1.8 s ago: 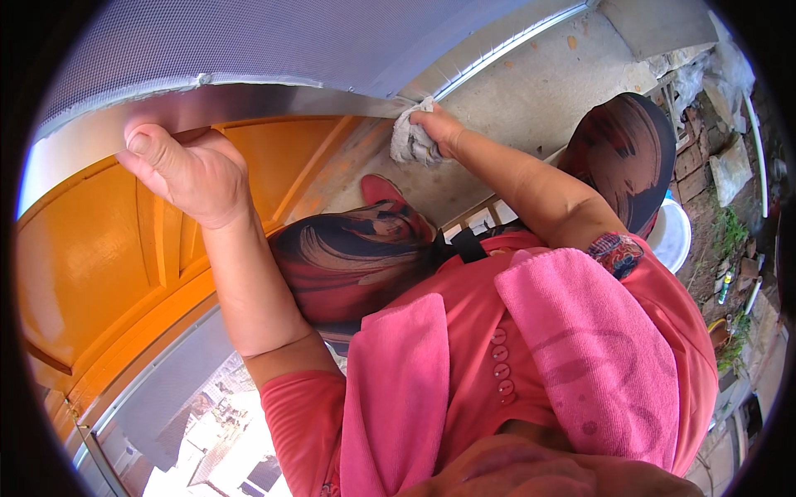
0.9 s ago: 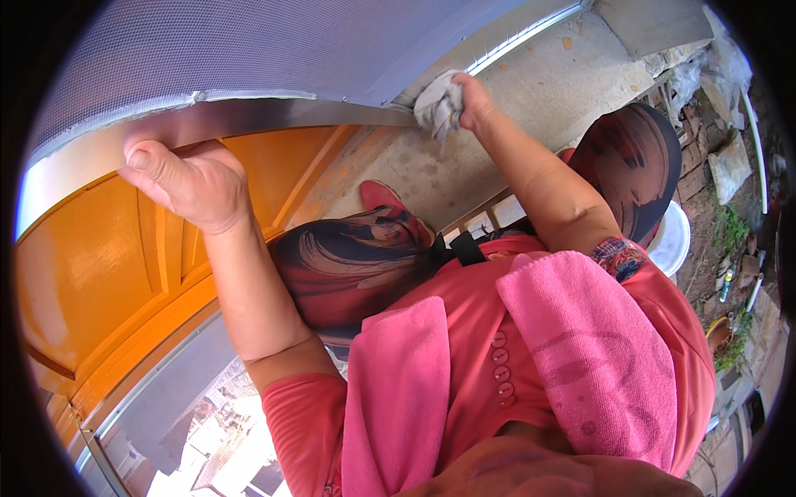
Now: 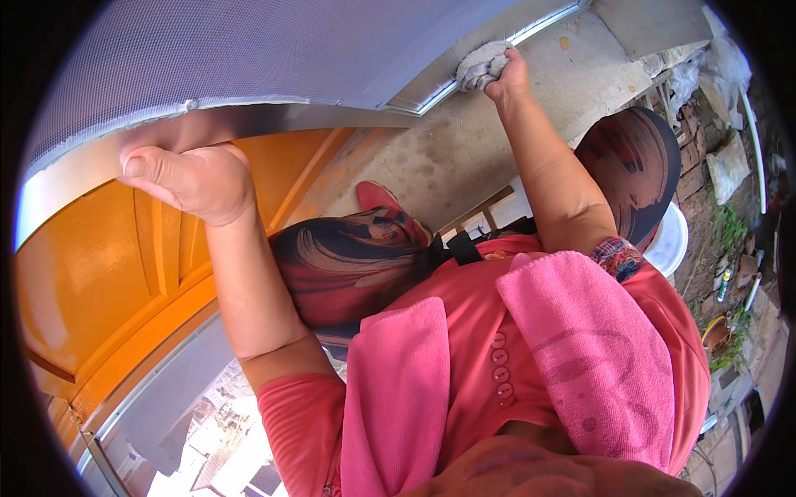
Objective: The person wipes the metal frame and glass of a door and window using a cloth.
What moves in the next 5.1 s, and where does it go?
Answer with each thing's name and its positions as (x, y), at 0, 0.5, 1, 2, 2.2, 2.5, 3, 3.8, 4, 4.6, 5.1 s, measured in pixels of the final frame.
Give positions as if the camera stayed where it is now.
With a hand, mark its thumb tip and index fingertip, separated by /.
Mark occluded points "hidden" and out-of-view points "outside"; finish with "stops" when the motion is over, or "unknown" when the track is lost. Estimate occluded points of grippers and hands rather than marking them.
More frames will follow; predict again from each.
grey cleaning cloth: (481, 66) (478, 69) (413, 133) (410, 144) (402, 150) (364, 160) (353, 159) (295, 149) (302, 145) (238, 157) (213, 136)
left hand: (119, 176)/(167, 130) (129, 171)/(163, 142) (129, 157)/(163, 136) (133, 149)/(159, 122) (130, 155)/(173, 129) (130, 148)/(158, 94) (147, 112)/(149, 67) (120, 133)/(161, 62) (116, 140)/(172, 64) (101, 155)/(174, 57) (96, 165)/(177, 53)
right hand: (502, 47)/(483, 41) (499, 46)/(482, 42) (420, 105)/(405, 110) (401, 124)/(394, 131) (391, 126)/(387, 134) (350, 142)/(340, 149) (347, 135)/(323, 137) (290, 101)/(254, 113) (300, 92)/(263, 112) (227, 76)/(179, 115) (166, 67)/(126, 121)

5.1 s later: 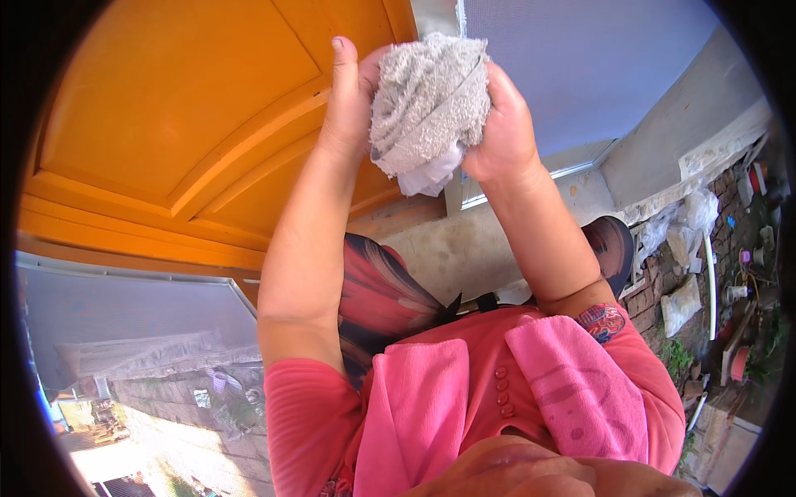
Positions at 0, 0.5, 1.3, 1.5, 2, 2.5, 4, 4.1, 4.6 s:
grey cleaning cloth: (428, 109) (412, 40) (445, 69) (418, 57) (418, 45) (416, 26) outside outside outside
left hand: (329, 34)/(420, 48) (375, 27)/(400, 10) (443, 75)/(441, 50) (434, 69)/(433, 46) (435, 75)/(432, 48) (432, 78)/(432, 54) stops
right hand: (473, 58)/(421, 47) outside (456, 64)/(450, 12) (429, 54)/outside (432, 40)/outside (430, 25)/outside unknown

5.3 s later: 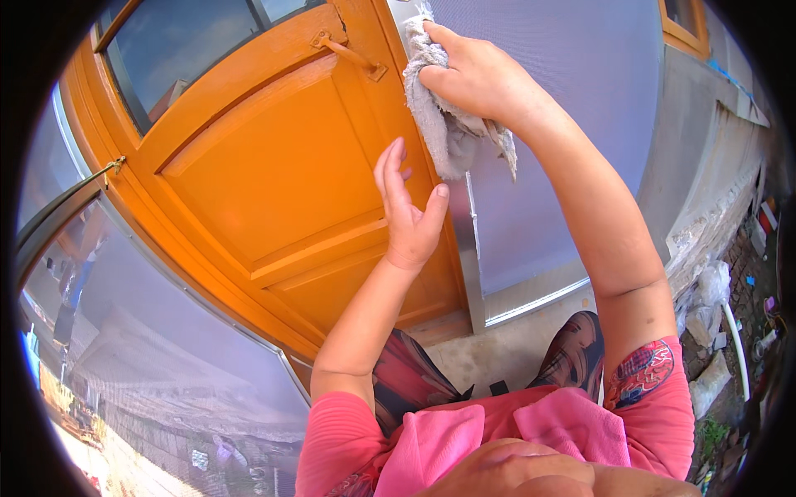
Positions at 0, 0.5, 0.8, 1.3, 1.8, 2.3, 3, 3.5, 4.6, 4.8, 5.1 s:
grey cleaning cloth: (445, 106) (400, 55) (365, 12) (374, 18) (373, 17) (359, 11) (356, 12) (370, 26) outside outside outside
left hand: (448, 189)/(401, 142) (433, 83)/(359, 19) (378, 12)/outside (359, 27)/outside (353, 12)/outside (335, 10)/outside (328, 8)/outside (337, 25)/outside outside outside outside
right hand: (427, 68)/(430, 34) (382, 12)/(368, 25) (400, 11)/(403, 7) (399, 86)/(401, 46) (404, 124)/(388, 95) (403, 122)/(389, 97) stops

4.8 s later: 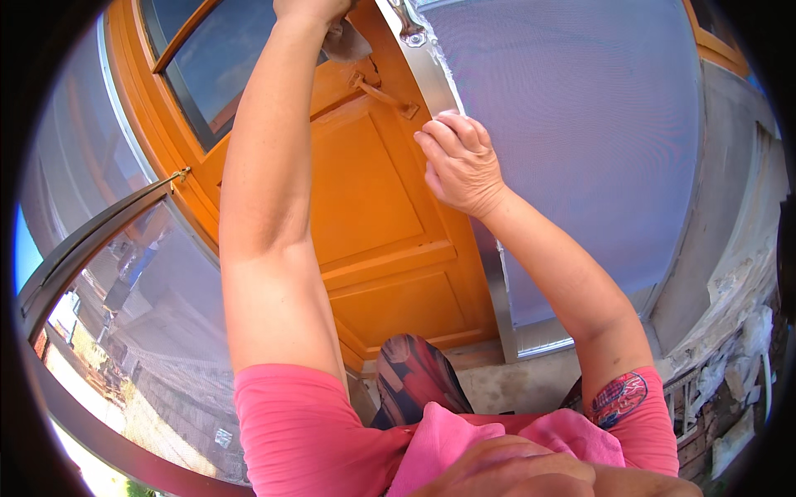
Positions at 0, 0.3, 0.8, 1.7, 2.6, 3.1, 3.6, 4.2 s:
grey cleaning cloth: (346, 37) (366, 24) (329, 9) (337, 8) outside outside outside (365, 4)
left hand: outside (349, 11)/outside outside outside outside outside outside outside

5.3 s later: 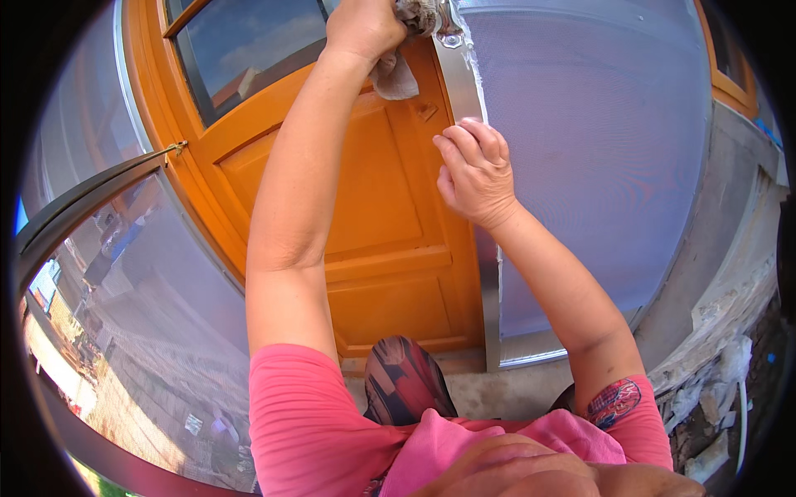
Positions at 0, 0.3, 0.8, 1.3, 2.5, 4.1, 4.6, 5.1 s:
grey cleaning cloth: (410, 31) (430, 67) (415, 32) (447, 93) (455, 126) (483, 266) (487, 274) (491, 325)
left hand: (389, 16)/outside (413, 88)/(419, 47) (408, 22)/outside (436, 92)/(441, 59) (461, 138)/(450, 112) (488, 277)/(475, 256) (491, 286)/(478, 264) (491, 335)/(481, 318)
right hand: (451, 165)/(440, 140) (452, 165)/(441, 140) (452, 166)/(439, 142) (459, 169)/(450, 143) (475, 175)/(486, 142) unknown

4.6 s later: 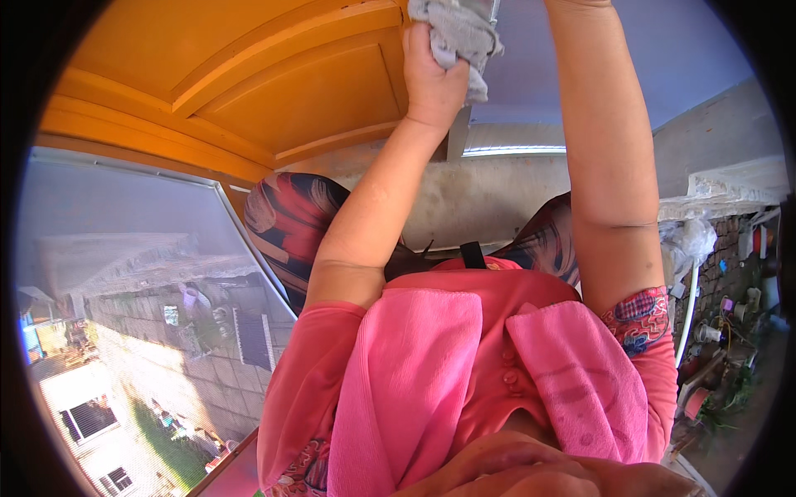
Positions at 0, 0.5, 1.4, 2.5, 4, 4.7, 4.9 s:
grey cleaning cloth: (458, 40) (454, 106) (446, 52) outside outside outside outside
left hand: (463, 56)/(444, 25) (454, 118)/(440, 96) (451, 62)/(435, 33) outside outside unknown

